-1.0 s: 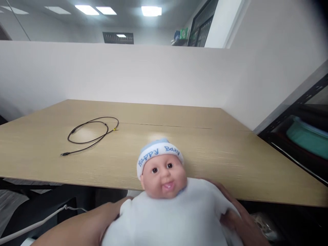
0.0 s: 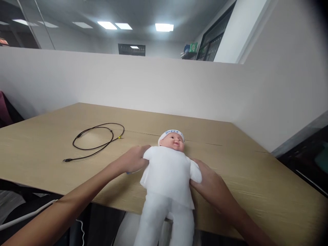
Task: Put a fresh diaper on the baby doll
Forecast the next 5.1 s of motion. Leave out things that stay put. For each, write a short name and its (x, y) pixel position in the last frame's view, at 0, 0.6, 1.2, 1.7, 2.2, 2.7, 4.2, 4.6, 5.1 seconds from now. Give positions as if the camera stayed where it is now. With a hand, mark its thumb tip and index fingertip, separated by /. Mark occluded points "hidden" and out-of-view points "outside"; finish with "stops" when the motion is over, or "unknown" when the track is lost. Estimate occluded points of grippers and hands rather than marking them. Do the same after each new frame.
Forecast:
baby doll in white outfit: (168, 188) (167, 170) (167, 145) (168, 141) (166, 140) (166, 137) (166, 135) stops
left hand: (147, 160)/(150, 159) (148, 152)/(147, 148) (152, 134)/(148, 131) (151, 133)/(146, 129) (144, 134)/(143, 128) (144, 132)/(142, 126) (139, 131)/(138, 128) stops
right hand: (190, 174)/(187, 164) (187, 159)/(186, 156) (183, 139)/(184, 137) (185, 139)/(185, 134) (192, 144)/(193, 140) (191, 140)/(193, 137) (195, 140)/(195, 136) (195, 140)/(196, 137) (195, 140)/(195, 139)

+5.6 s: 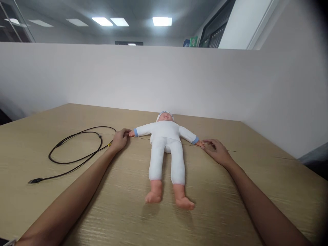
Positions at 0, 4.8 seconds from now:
right hand: (203, 146)/(203, 142) outside/(147, 229)

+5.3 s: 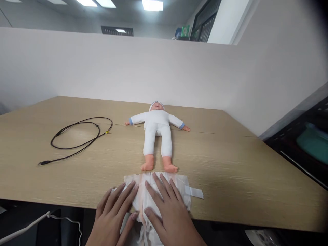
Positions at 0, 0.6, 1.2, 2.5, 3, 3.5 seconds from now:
baby doll in white outfit: (157, 126) (157, 126) (158, 124) (157, 116) (154, 115) (155, 114)
white disposable diaper: (151, 210) (154, 208) (155, 204) (155, 166) (155, 157) (155, 149)
left hand: (131, 209)/(138, 188) (143, 158)/(165, 150) (161, 160)/(169, 158) (167, 122)/(177, 115) (166, 122)/(175, 114) (166, 121)/(175, 112)
right hand: (148, 207)/(145, 182) (148, 206)/(145, 181) (147, 207)/(143, 181) (141, 150)/(145, 138) unknown

